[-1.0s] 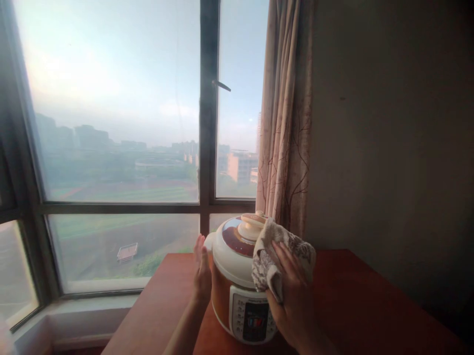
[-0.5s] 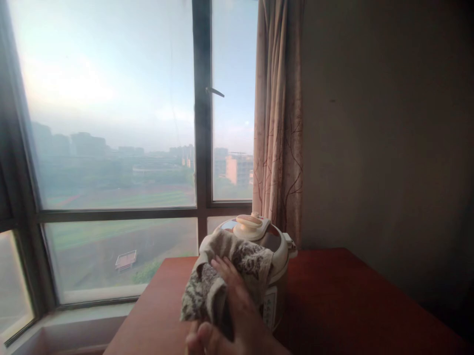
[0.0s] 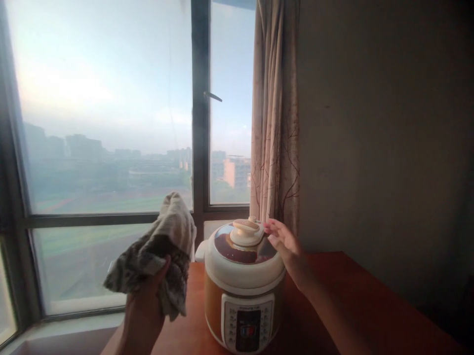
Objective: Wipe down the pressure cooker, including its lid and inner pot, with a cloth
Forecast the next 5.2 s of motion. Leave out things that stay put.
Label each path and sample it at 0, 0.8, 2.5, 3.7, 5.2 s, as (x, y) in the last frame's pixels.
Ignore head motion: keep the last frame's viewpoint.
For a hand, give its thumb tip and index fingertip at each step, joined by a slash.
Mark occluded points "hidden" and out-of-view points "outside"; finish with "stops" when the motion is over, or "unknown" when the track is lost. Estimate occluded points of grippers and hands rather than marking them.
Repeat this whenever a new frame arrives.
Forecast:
beige patterned cloth: (222, 254) (225, 226) (257, 272) (267, 211) (237, 262)
right hand: (269, 235)/(266, 221) (283, 233)/(276, 231) stops

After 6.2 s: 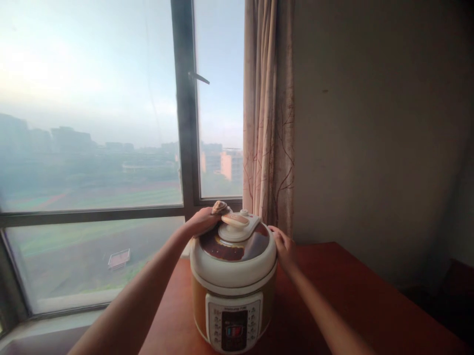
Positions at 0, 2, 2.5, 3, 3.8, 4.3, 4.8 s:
beige patterned cloth: (219, 208) (339, 265) (264, 252) (285, 240) (286, 298) (290, 270) (287, 305)
left hand: (227, 215)/(224, 215) (199, 251)/(205, 241) (188, 246)/(196, 239) stops
right hand: (276, 230)/(267, 228) (329, 276)/(332, 263) (258, 264)/(258, 235) (279, 226)/(278, 228) (275, 300)/(278, 299) (285, 260)/(284, 259) (273, 317)/(283, 309)

